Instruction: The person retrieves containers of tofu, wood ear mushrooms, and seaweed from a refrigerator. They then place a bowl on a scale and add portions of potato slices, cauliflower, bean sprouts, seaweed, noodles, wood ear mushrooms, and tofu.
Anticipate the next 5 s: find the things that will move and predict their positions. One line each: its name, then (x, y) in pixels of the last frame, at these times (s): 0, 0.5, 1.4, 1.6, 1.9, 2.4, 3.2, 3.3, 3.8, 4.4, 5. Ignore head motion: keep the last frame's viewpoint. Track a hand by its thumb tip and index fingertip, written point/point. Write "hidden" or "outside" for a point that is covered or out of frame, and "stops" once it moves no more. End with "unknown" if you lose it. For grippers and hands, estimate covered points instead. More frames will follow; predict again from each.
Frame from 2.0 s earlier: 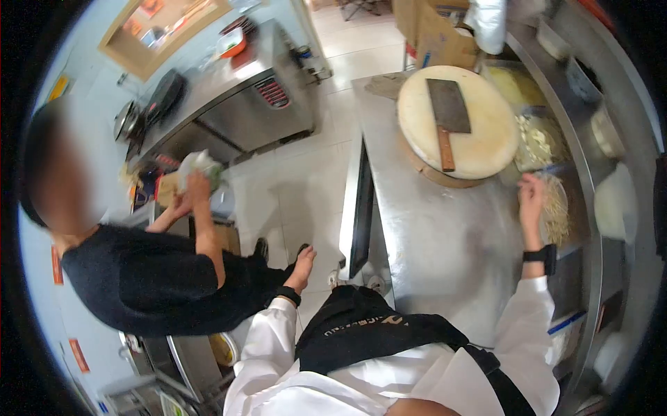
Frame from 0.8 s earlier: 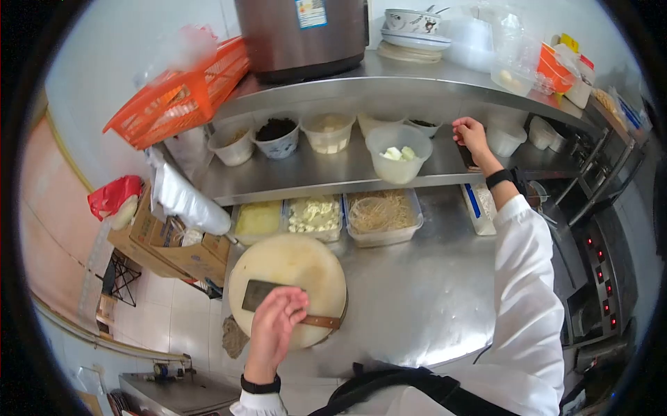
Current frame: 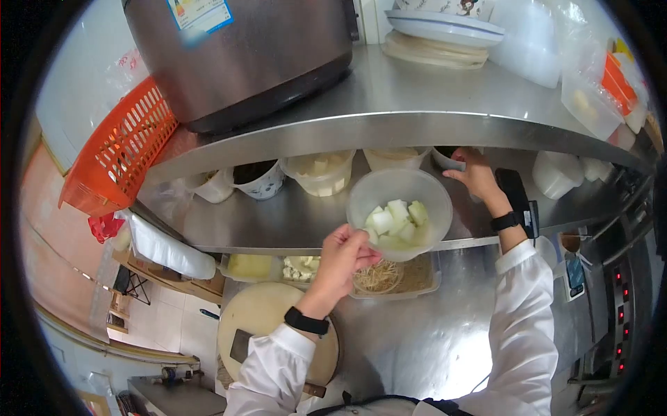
clear bowl of pale melon chunks: (399, 214) (303, 237) (206, 244) (213, 233) (222, 224) (227, 211) (245, 184) stops
small bowl of green seaweed: (448, 158) (458, 187) (468, 185) stops
patterned bowl of wood ear mushrooms: (258, 178) (258, 178) (258, 178) (258, 172) (269, 177) (294, 182) (304, 175) stops
clear bowl of tofu: (321, 173) (321, 173) (321, 173) (321, 173) (331, 162) (358, 160) (373, 167) stops
clear bowl of white enoki mushrooms: (395, 158) (395, 158) (395, 158) (395, 158) (395, 158) (395, 158) (429, 158) (433, 152) (407, 207) (228, 236) (198, 198)
clear bowl of yellow noodles: (213, 185) (213, 185) (213, 185) (213, 185) (213, 185) (213, 185) (213, 185) (213, 185) (208, 185) (177, 315) (315, 293)
left hand: (364, 232)/(367, 235) (264, 265)/(268, 266) (178, 267)/(181, 268) (182, 254)/(185, 258) (189, 243)/(192, 245) (197, 229)/(200, 233) (218, 191)/(223, 195) (222, 187)/(228, 190) (187, 187)/(193, 194) (159, 336)/(161, 326) (241, 307)/(251, 291)
right hand: (449, 169)/(455, 159) (471, 214)/(473, 207) (258, 195)/(252, 183) (258, 190)/(255, 180) (269, 192)/(273, 183) (299, 196)/(302, 188) (436, 152)/(439, 153) (442, 146)/(445, 148) (442, 250)/(452, 246) (219, 257)/(223, 254) (341, 298)/(336, 280)

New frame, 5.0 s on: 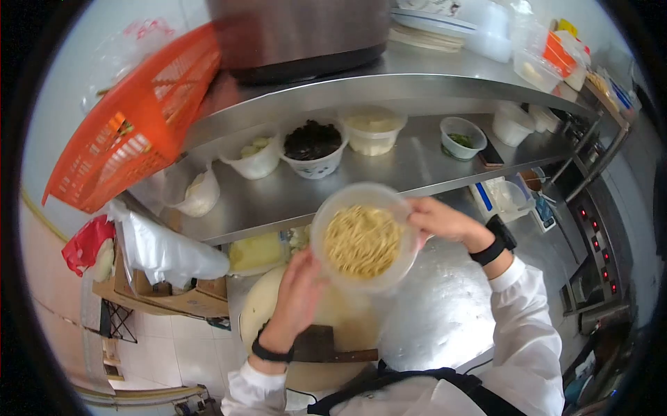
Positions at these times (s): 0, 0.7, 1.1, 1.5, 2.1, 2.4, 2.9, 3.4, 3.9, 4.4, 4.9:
clear bowl of yellow noodles: (364, 239) (430, 132) (425, 121) stops
cleaver with wooden handle: (318, 345) (318, 345) (318, 345) (318, 345) (392, 332) (461, 300) (462, 281) stops
digital scale with blue top: (543, 212) (543, 212) (543, 212) (543, 212) (543, 212) (543, 212) (543, 212) (542, 210) (537, 249) (536, 273) (351, 349)
left hand: (311, 263)/(314, 246) (319, 155)/(318, 148) (371, 276)/(374, 268) (384, 374)/(388, 370) (370, 402)/(376, 398) (391, 387)/(395, 384) (494, 305)/(494, 303) (513, 274)/(509, 277) (492, 310)/(492, 309) (314, 395)/(315, 391) (302, 372)/(286, 357)
right hand: (409, 219)/(392, 212) (458, 128)/(454, 131) (456, 194)/(452, 190) (388, 348)/(387, 342) (430, 366)/(429, 353) (474, 338)/(479, 325) (541, 234)/(542, 229) (541, 211)/(552, 210) (540, 253)/(545, 254) (541, 272)/(549, 268) (369, 341)/(369, 319)

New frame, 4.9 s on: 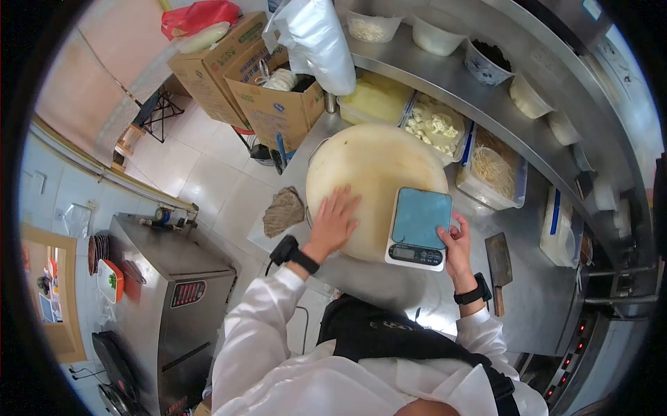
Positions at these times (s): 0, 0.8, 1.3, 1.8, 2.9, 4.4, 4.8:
digital scale with blue top: (419, 228) (389, 198) stops
large clear plastic bowl: hidden hidden (622, 192) (616, 192) (609, 285) (549, 292) (543, 282)
left hand: (354, 220)/(355, 195) (390, 274)/(401, 265) (471, 267)/(471, 263) (511, 274)/(508, 270) (599, 317)/(604, 256) (563, 295)/(557, 289) (559, 284)/(549, 280)
right hand: (442, 230)/(453, 214) (417, 197)/(427, 192) (619, 191)/(621, 191) (618, 190)/(619, 189) (595, 321)/(599, 317) (636, 242)/(638, 239) (629, 219)/(630, 217)

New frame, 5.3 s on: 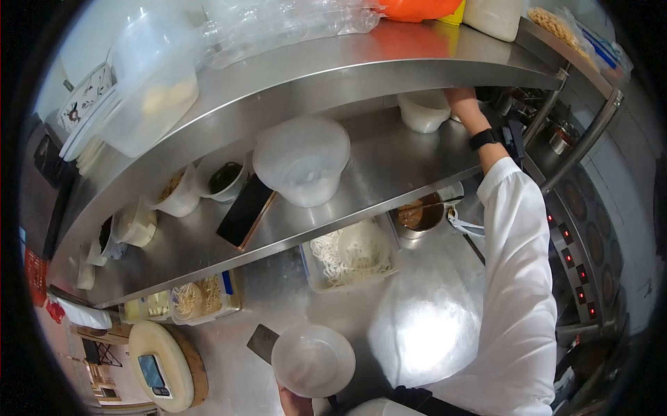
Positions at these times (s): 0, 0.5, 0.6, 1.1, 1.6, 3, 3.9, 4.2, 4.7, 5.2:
large clear plastic bowl: (313, 360) (299, 377) (274, 388) hidden hidden (142, 372) stops
small translucent plastic bowl: (424, 109) (292, 354) (267, 387) (228, 375) (218, 378) stops
left hand: (286, 375)/(290, 362) (268, 408)/(255, 385) outside/(239, 398) outside outside (164, 397)/(157, 387) (150, 389)/(156, 390) stops
right hand: (435, 82)/(441, 72) (317, 407)/(314, 403) outside (225, 402)/(226, 398) (208, 400)/(211, 397) (172, 405)/(166, 396) (163, 404)/(156, 397) (118, 355)/(116, 352) (140, 319)/(139, 303) (133, 308)/(135, 305)

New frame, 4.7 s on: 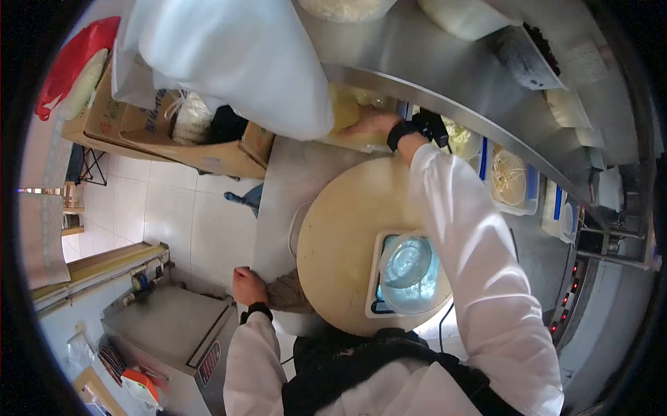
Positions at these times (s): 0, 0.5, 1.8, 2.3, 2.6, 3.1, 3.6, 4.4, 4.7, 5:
small clear bowl of cauliflower: (457, 140) (457, 140) (457, 140) (457, 140) (457, 140) (457, 140) (457, 140) (451, 137) (457, 139) (517, 217)
handful of potato slices: hidden (374, 116) (414, 265) stops
clump of pale cauliflower pieces: hidden hidden hidden hidden (452, 134) (489, 226) (448, 269) (450, 131) (459, 134) (518, 216)
right hand: (343, 136)/(344, 104) (366, 114)/(371, 111) (485, 225)/(477, 212) (436, 138)/(446, 116) (454, 132)/(454, 128) (495, 245)/(492, 224) (457, 294)/(452, 274) (467, 126)/(472, 117) (479, 142)/(479, 138) (536, 228)/(533, 229)

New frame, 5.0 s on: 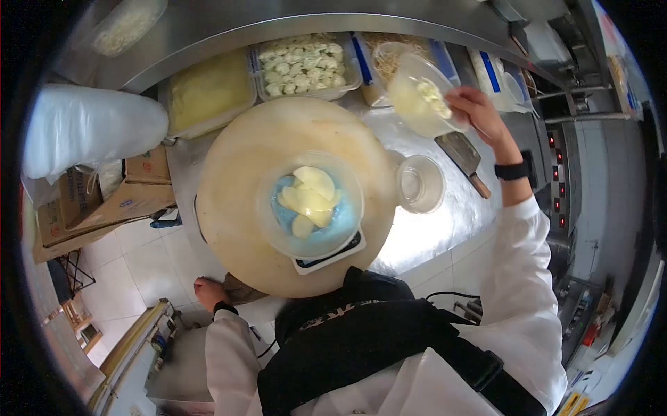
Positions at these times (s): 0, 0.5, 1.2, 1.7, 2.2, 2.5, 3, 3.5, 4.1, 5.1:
small clear bowl of cauliflower: (425, 97) (439, 144) stops
handful of cauliflower florets: hidden hidden (311, 63) (347, 77) (284, 197) (293, 195) stops
clump of pale cauliflower pieces: (432, 98) (436, 144) stops
handful of bean sprouts: hidden hidden hidden hidden hidden hidden (395, 64) (434, 58) (385, 138) (292, 197)
left hand: (198, 278)/(202, 281) (199, 273)/(206, 277) (197, 273)/(205, 277) (197, 274)/(205, 276) (199, 271)/(205, 273) (208, 288)/(202, 283) (223, 284)/(213, 286) (223, 283)/(212, 286) (228, 288)/(211, 289) unknown
right hand: (450, 96)/(448, 99) (452, 116)/(455, 109) (296, 70)/(295, 62) (335, 91)/(332, 74) (328, 224)/(305, 204) (408, 80)/(406, 65) (404, 71)/(403, 58) (441, 54)/(436, 49) (406, 174)/(389, 142) unknown

